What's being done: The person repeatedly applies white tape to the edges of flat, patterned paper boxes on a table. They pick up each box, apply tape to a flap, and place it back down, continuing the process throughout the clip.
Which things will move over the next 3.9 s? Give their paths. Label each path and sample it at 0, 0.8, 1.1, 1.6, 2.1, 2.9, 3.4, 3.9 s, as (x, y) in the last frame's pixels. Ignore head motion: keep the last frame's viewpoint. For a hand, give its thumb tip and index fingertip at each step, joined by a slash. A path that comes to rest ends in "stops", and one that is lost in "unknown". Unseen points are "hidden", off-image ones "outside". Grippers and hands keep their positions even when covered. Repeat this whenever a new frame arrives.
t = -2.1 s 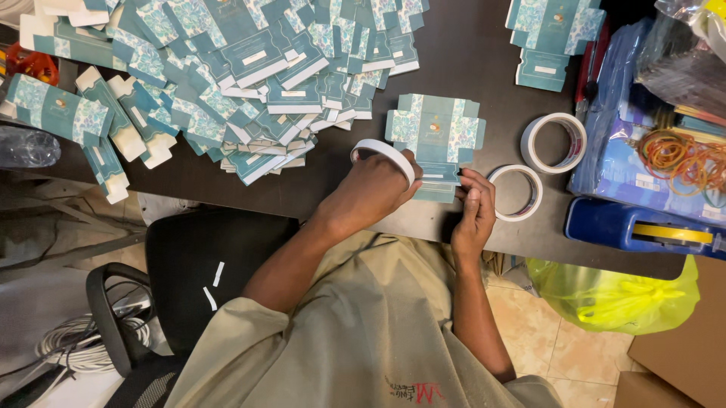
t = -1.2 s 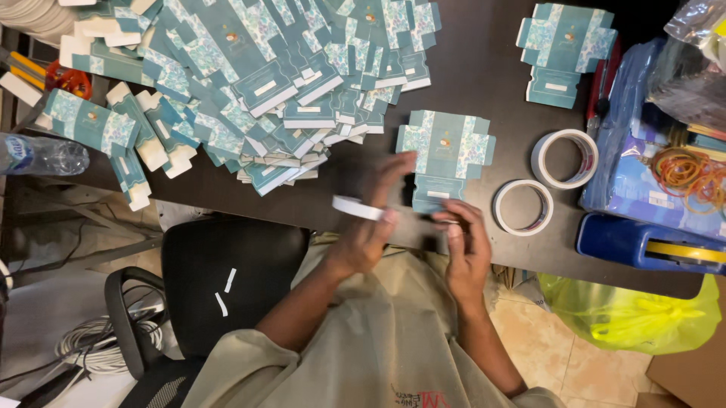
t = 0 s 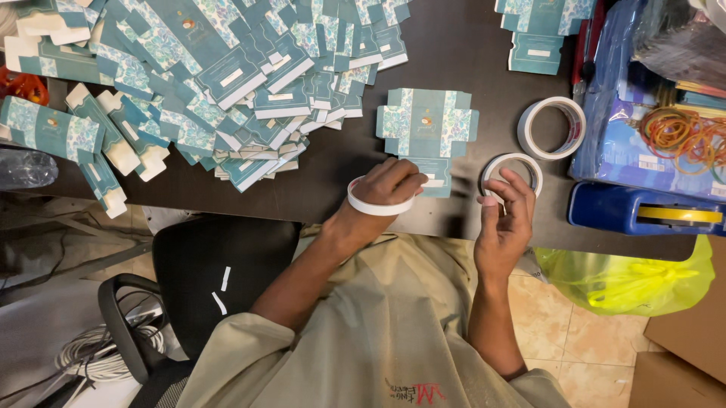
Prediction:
white tape roll: (380, 197) (390, 202) (390, 204) (389, 205) (352, 186) (353, 189) (354, 191) (359, 197)
left hand: (420, 184)/(416, 185) (426, 193)/(421, 195) (425, 193)/(420, 196) (426, 198)/(421, 197) (392, 183)/(406, 177) (390, 183)/(408, 176) (392, 183)/(409, 176) (392, 189)/(410, 174)
right hand: (493, 196)/(492, 185) (456, 193)/(447, 182) (455, 192)/(447, 183) (445, 187)/(447, 179) (445, 188)/(447, 179) (444, 188)/(448, 177) (410, 187)/(432, 167) (406, 183)/(427, 163)

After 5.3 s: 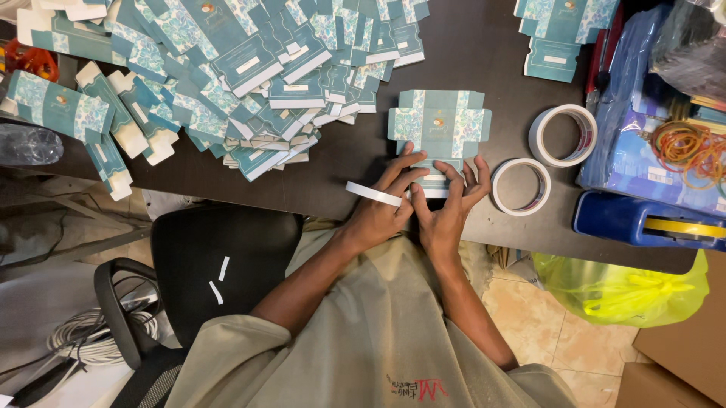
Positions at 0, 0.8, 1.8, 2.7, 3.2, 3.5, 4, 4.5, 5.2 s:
white tape roll: (374, 194) (377, 186) (390, 171) (344, 139) (193, 117) (256, 154) (392, 197) (365, 201) (349, 201)
flat teal patterned paper box: (439, 136) (438, 135) (437, 136) (431, 124) (238, 41) (250, 54) stops
flat teal patterned paper box: hidden hidden hidden (442, 155) (442, 155) (442, 155) (442, 155) (442, 155) (445, 137)
left hand: (402, 198)/(433, 172) (407, 200)/(432, 176) (423, 199)/(421, 177) (388, 153)/(388, 149) (242, 107)/(243, 102) (317, 149)/(308, 113) (430, 205)/(453, 176) (409, 190)/(410, 184) (386, 190)/(389, 182)
right hand: (413, 181)/(438, 164) (438, 186)/(441, 166) (476, 193)/(459, 172) (490, 197)/(470, 177) (488, 195)/(468, 177) (471, 200)/(479, 185) (446, 214)/(436, 198) (471, 204)/(489, 183) (464, 201)/(468, 192)

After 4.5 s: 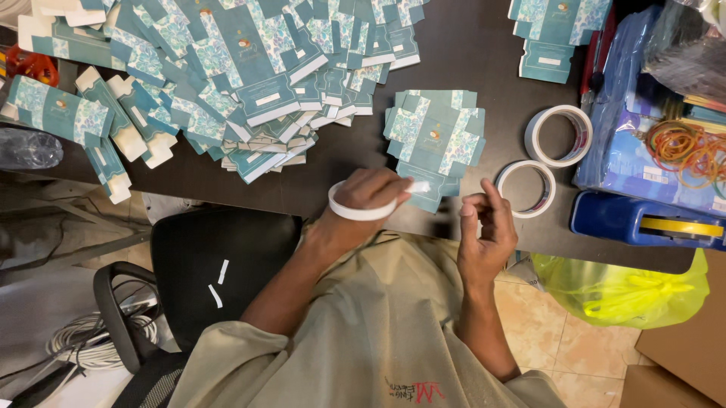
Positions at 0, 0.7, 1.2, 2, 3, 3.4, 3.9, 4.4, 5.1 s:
white tape roll: (363, 202) (347, 202) (367, 204) (371, 204) (377, 212) (393, 215) (402, 209) (401, 206) (386, 200)
left hand: (408, 190)/(408, 184) (385, 191)/(388, 183) (415, 206)/(403, 179) (415, 201)/(407, 175) (417, 214)/(439, 175) (444, 199)/(437, 200) (449, 190)/(445, 186) (443, 194)/(439, 190) (444, 201)/(436, 172)
right hand: (469, 204)/(487, 183) (462, 201)/(466, 193) (468, 191)/(481, 171) (451, 198)/(466, 173) (446, 213)/(427, 203) (460, 202)/(478, 181) (495, 193)/(490, 176) (474, 190)/(463, 181) (459, 184)/(463, 181)

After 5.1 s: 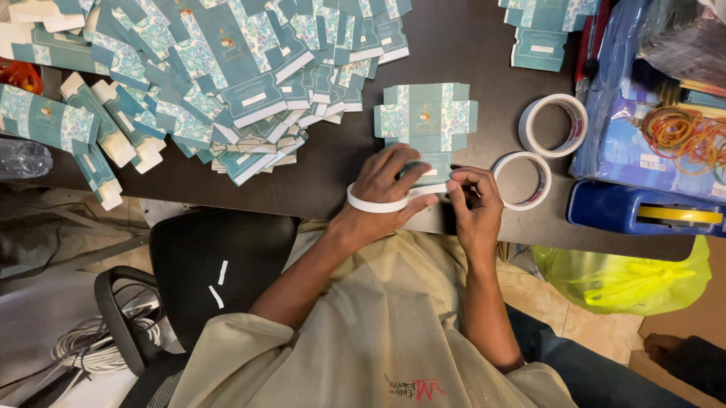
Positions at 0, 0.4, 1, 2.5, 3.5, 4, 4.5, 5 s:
white tape roll: (378, 198) (356, 190) (356, 191) (354, 194) (356, 203) (367, 205) (247, 183) (309, 187)
flat teal patterned paper box: (425, 130) (425, 129) (426, 131) (426, 132) (423, 133) (424, 132) (342, 86) (236, 24)
left hand: (436, 197)/(427, 168) (401, 177)/(412, 159) (397, 175)/(413, 160) (398, 180)/(412, 162) (407, 191)/(413, 167) (419, 192)/(414, 172) (288, 119)/(289, 114) (316, 164)/(348, 112)
right hand: (452, 180)/(455, 176) (451, 179)/(455, 175) (451, 179)/(455, 175) (403, 183)/(417, 161) (436, 185)/(440, 163) (474, 188)/(468, 170) (478, 188)/(465, 174) (458, 195)/(449, 186)

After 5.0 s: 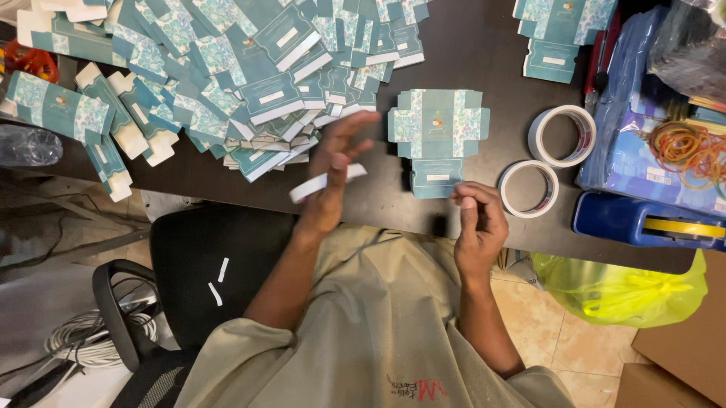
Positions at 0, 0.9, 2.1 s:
white tape roll: (328, 182) (390, 205) (398, 203)
left hand: (338, 160)/(367, 111) (444, 193)/(438, 186) (445, 197)/(435, 192)
right hand: (470, 197)/(460, 188) (491, 188)/(494, 183) (472, 192)/(466, 182)

